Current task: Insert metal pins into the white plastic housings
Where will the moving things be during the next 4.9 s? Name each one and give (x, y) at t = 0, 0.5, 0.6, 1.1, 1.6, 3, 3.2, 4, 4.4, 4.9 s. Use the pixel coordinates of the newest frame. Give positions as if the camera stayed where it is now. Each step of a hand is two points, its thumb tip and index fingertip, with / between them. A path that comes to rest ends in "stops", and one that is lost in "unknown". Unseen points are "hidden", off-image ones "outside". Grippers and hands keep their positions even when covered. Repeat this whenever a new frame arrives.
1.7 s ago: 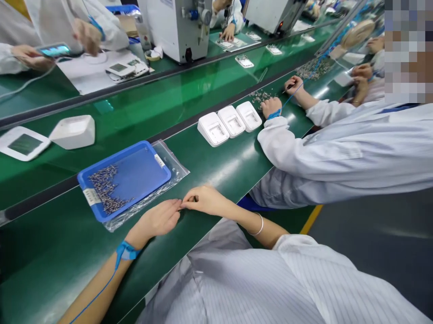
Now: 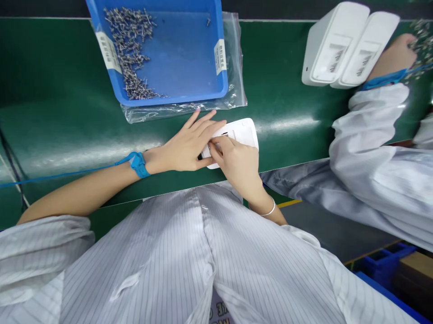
white plastic housing: (231, 142) (229, 144) (224, 147) (218, 147) (223, 144) (210, 158) (240, 145) outside hidden hidden
yellow-handled pressing tool: hidden (245, 147) (229, 137) (230, 136) (224, 150) hidden hidden hidden hidden hidden
left hand: (220, 161)/(230, 124) (221, 145)/(228, 126) (223, 145)/(229, 124) (226, 147)/(231, 122) (216, 152)/(226, 124) (222, 156)/(227, 100) (247, 167)/(257, 115) outside (175, 52)/(149, 1) (217, 92)/(212, 94)
right hand: (212, 142)/(215, 147) (257, 117)/(228, 126) (249, 71)/(214, 78) (240, 96)/(209, 89) (260, 150)/(235, 173) unknown

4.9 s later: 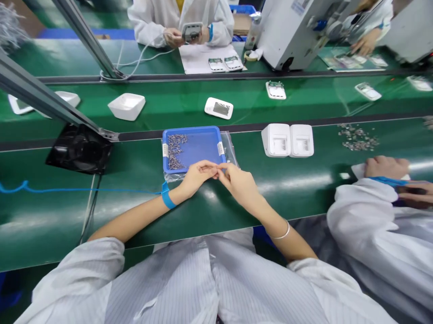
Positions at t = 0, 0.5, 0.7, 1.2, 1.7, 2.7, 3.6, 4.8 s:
white plastic housing: (277, 140) (277, 140) (277, 140) (277, 140) (277, 140) (277, 140) (277, 140) (264, 159)
left hand: (219, 169)/(218, 168) (226, 181)/(223, 179) (230, 179)/(224, 178) (177, 103)/(171, 92) (170, 113)/(165, 103) (209, 85)/(207, 67) (225, 226)/(230, 222) (224, 204)/(230, 184)
right hand: (218, 171)/(218, 169) (227, 185)/(226, 181) (231, 178)/(227, 179) (218, 183)/(215, 185) (217, 183)/(215, 183) (215, 181)/(215, 181) (223, 174)/(223, 173) (255, 172)/(254, 170)

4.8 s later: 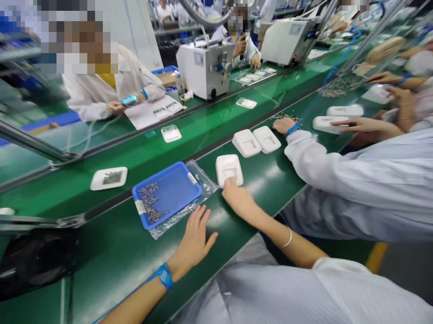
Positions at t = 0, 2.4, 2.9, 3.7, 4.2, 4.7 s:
white plastic housing: (229, 170) (192, 236) (194, 228) (85, 178) (31, 220) (31, 220)
left hand: (214, 231)/(210, 209) (211, 233)/(211, 211) (227, 241)/(215, 205) (109, 166)/(101, 169) (154, 179)/(156, 180) (172, 191)/(173, 187)
right hand: (226, 186)/(225, 184) (221, 226)/(231, 232) unknown

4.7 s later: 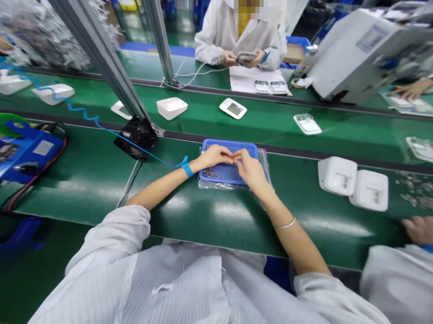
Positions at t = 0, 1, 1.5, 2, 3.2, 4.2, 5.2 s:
small metal pin: hidden hidden hidden hidden (249, 182) (251, 183) (258, 191)
left hand: (232, 162)/(234, 160) (240, 174)/(238, 173) (245, 175)/(236, 178) (244, 176)/(240, 177) (244, 184)/(243, 186) (251, 184)/(252, 184) (258, 190)/(248, 195)
right hand: (236, 161)/(233, 155) (241, 171)/(240, 174) (244, 175)/(243, 178) (246, 173)/(246, 178) (254, 180)/(254, 188) (254, 186)/(251, 188) (250, 192)/(253, 191)

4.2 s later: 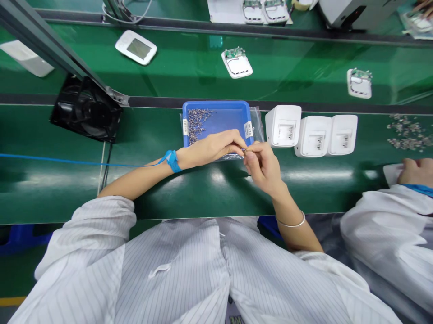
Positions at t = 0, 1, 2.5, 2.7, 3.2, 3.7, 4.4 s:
small metal pin: (244, 151) (252, 159) hidden hidden hidden hidden (241, 141)
left hand: (244, 152)/(245, 151) (253, 160)/(241, 166) (244, 147)/(236, 149) (244, 145)/(238, 149) (248, 150)/(230, 161) (230, 120)/(227, 132) (227, 141)/(232, 140)
right hand: (247, 154)/(244, 157) (243, 160)/(246, 159) (248, 142)/(242, 140) (250, 141)/(243, 140) (257, 147)/(244, 146) (251, 136)/(247, 134) (244, 143)/(243, 142)

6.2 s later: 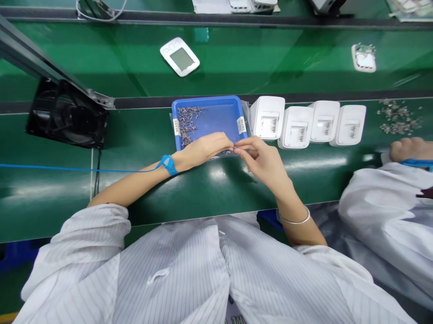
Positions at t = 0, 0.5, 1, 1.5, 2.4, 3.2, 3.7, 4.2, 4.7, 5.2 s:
white plastic housing: (267, 117) (269, 122) (244, 189) (243, 191) (237, 192) (239, 192) (244, 195) (212, 148) (151, 56) (151, 56)
white plastic housing: (296, 127) (296, 127) (296, 127) (296, 127) (296, 127) (296, 127) (296, 127) (296, 127) (296, 127) (263, 129)
yellow-handled pressing tool: hidden hidden hidden hidden (246, 186) (263, 172) (274, 162) (269, 144) (265, 131) hidden
left hand: (229, 151)/(233, 152) (234, 190)/(243, 164) (230, 210)/(244, 172) (234, 208)/(245, 179) (234, 190)/(241, 176) (232, 195)/(244, 177) (247, 216)/(263, 186) unknown
right hand: (236, 150)/(235, 144) (267, 146)/(265, 143) (229, 192)/(229, 188) (231, 192)/(235, 195) (281, 171)/(237, 166) unknown

